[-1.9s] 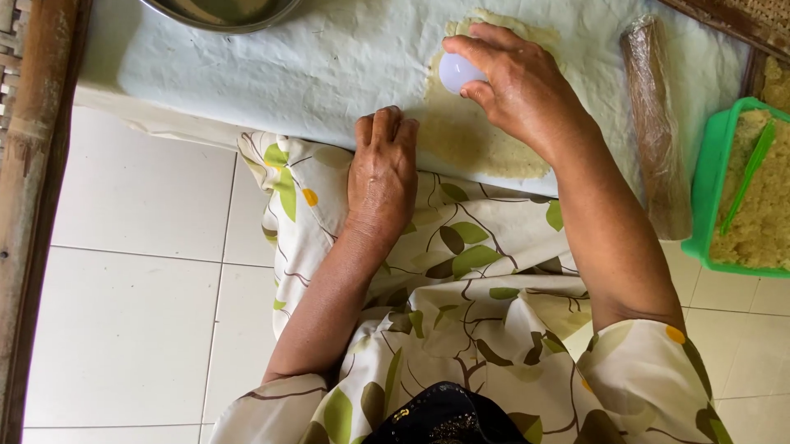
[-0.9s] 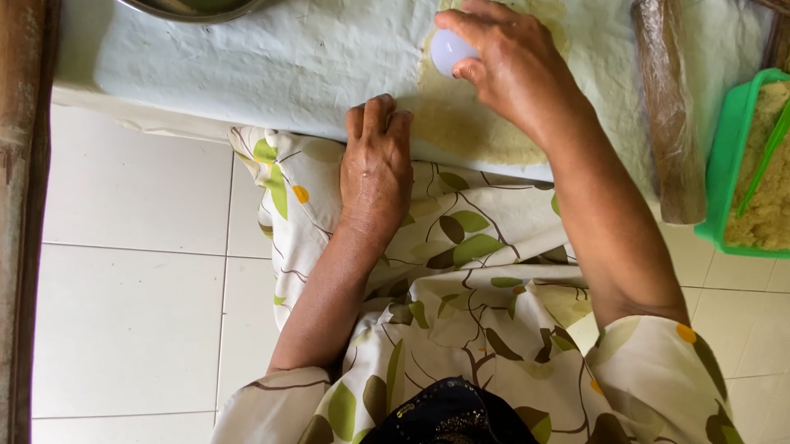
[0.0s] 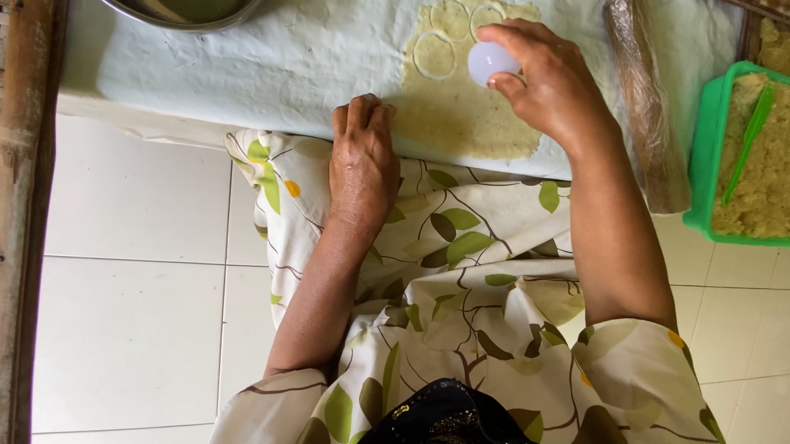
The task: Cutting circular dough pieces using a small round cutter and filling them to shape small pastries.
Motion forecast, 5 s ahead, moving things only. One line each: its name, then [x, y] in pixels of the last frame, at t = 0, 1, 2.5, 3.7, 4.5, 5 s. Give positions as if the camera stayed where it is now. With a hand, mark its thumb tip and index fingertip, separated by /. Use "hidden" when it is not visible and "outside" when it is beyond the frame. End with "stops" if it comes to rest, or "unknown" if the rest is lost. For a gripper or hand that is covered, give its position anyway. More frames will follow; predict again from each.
small translucent plastic cup cutter: [491, 63] [475, 67] [515, 77] [484, 73] [425, 89] [423, 92]
left hand: [376, 144]/[390, 111] [378, 149]/[394, 116] [377, 150]/[394, 124] [413, 149]/[414, 135] [415, 162]/[412, 141] [409, 167]/[412, 144]
right hand: [497, 78]/[484, 32] [480, 78]/[467, 34] [517, 92]/[512, 49] [491, 87]/[476, 39] [434, 108]/[417, 57] [432, 110]/[412, 66]

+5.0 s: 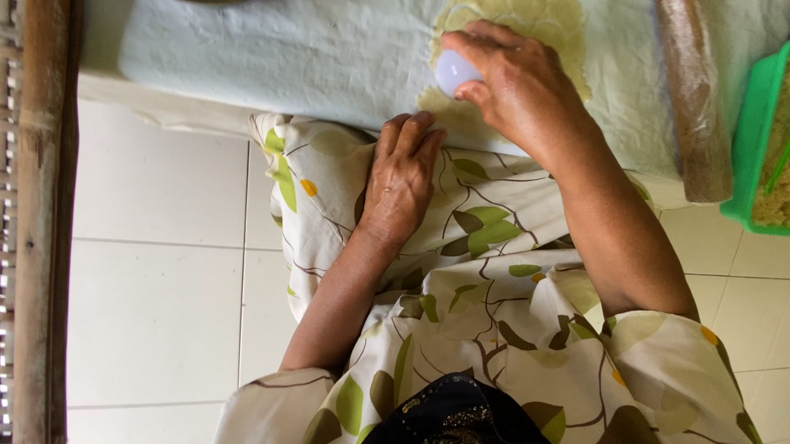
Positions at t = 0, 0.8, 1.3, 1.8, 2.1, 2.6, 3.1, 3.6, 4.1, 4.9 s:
small translucent plastic cup cutter: [458, 72] [510, 87] [511, 83] [508, 86] [588, 68] [539, 105] [533, 107] [533, 102] [552, 98] [536, 103]
left hand: [436, 152]/[441, 128] [436, 152]/[445, 130] [440, 149]/[447, 129] [434, 154]/[445, 131] [419, 159]/[440, 134] [417, 166]/[438, 139] stops
right hand: [466, 92]/[449, 43] [513, 110]/[508, 53] [512, 108]/[510, 49] [509, 107]/[508, 54] [585, 86]/[600, 80] [536, 121]/[539, 72] [534, 125]/[535, 77] [531, 119]/[532, 72] [549, 116]/[553, 67] [533, 120]/[537, 70]

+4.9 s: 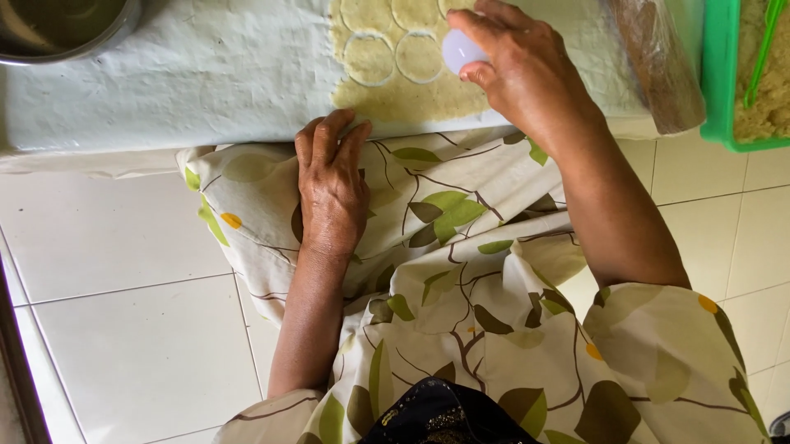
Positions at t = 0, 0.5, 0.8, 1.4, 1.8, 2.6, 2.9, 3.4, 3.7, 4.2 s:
small translucent plastic cup cutter: [464, 51] [462, 45] [560, 5] [510, 28] [506, 28] [518, 13] [406, 90] [364, 105] [368, 104] [369, 101]
left hand: [351, 163]/[366, 124] [349, 163]/[364, 124] [336, 175]/[361, 125] [331, 177]/[354, 122] [331, 181]/[356, 124] [311, 186]/[306, 121] [289, 185]/[237, 125] [287, 187]/[234, 123] [299, 185]/[267, 114] [308, 184]/[285, 117]
right hand: [468, 71]/[453, 12] [465, 63]/[450, 9] outside [512, 54]/[505, 1] [509, 52]/[504, 6] [524, 32]/[530, 0] [420, 103]/[392, 58] [390, 123]/[352, 75] [394, 123]/[355, 74] [392, 117]/[356, 74]

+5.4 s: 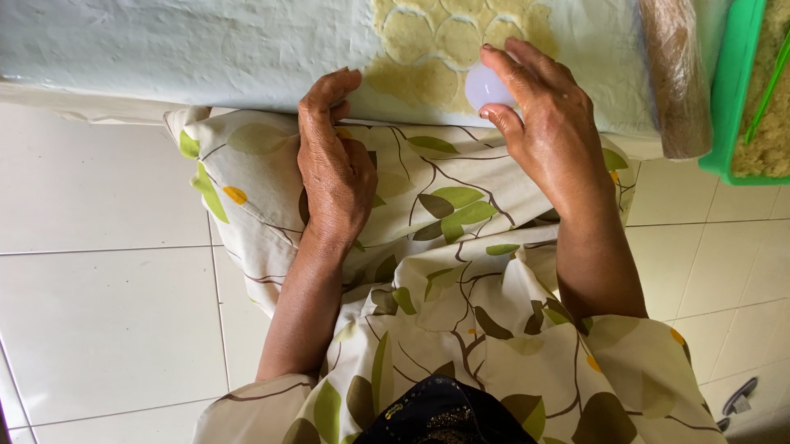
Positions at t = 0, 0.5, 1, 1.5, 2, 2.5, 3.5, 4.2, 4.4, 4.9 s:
small translucent plastic cup cutter: [489, 88] [483, 87] [486, 88] [614, 53] [590, 73] [676, 71] stops
left hand: [343, 156]/[347, 78] [340, 160]/[349, 77] [343, 158]/[353, 78] [337, 153]/[353, 78] [365, 123]/[363, 111] outside outside outside outside outside
right hand: [487, 112]/[488, 52] [486, 97]/[484, 55] [486, 96]/[483, 58] [594, 79]/[615, 16] [577, 84]/[584, 35] outside outside outside outside outside

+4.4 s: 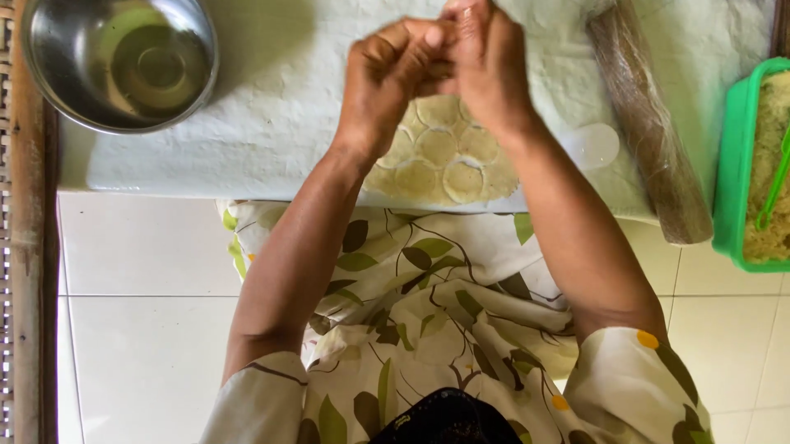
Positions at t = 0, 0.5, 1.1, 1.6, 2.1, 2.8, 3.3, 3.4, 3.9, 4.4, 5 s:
small scrap of dough: hidden hidden [446, 33] [491, 34] [487, 39] [482, 46] [476, 51] [477, 51] [486, 49] [506, 33] [524, 89]
left hand: [434, 39]/[451, 38] [372, 43]/outside [363, 51]/outside [362, 51]/outside [371, 54]/[368, 7] [369, 60]/[370, 14] [372, 65]/[375, 17] [372, 65]/[375, 18] [371, 65]/[374, 19] [370, 65]/[370, 18] [373, 66]/[374, 25]
right hand: [462, 12]/[444, 23] [450, 49]/[418, 37] [457, 25]/[438, 28] [509, 15]/[516, 17] [474, 37]/[449, 35] [497, 25]/[503, 23] [485, 55]/[471, 41] [481, 47]/[481, 45] [545, 20]/[517, 16] [511, 20]/[509, 19] [535, 75]/[535, 57]

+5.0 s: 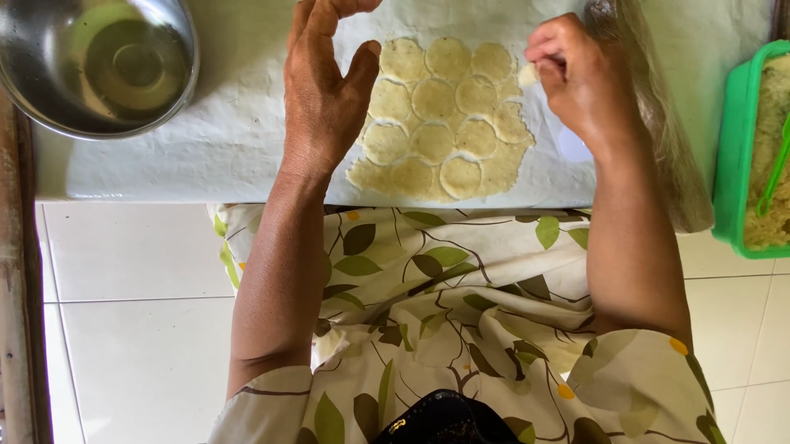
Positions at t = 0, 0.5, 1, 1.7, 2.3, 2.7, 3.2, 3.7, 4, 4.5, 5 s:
small scrap of dough: [528, 75] hidden hidden [516, 96] [532, 80] [546, 75] [525, 99] [525, 99] [525, 99] [525, 99] [513, 97]
left hand: [370, 55]/[370, 11] [370, 53]/[370, 11] [370, 54]/[370, 11] [368, 55]/[366, 16] [366, 57]/[364, 16] [350, 54]/[350, 8] [340, 48]/outside [337, 51]/[374, 19] [317, 79]/[363, 31] [316, 87]/[352, 53] [307, 91]/[348, 43]
right hand: [539, 61]/[539, 42] [526, 85]/[511, 42] [522, 75]/[517, 32] [526, 80]/[517, 40] [565, 79]/[540, 53] [554, 79]/[554, 68] [557, 71]/[551, 57] [561, 66]/[563, 53] [563, 61]/[561, 41] [573, 61]/[574, 41] [542, 96]/[522, 93]

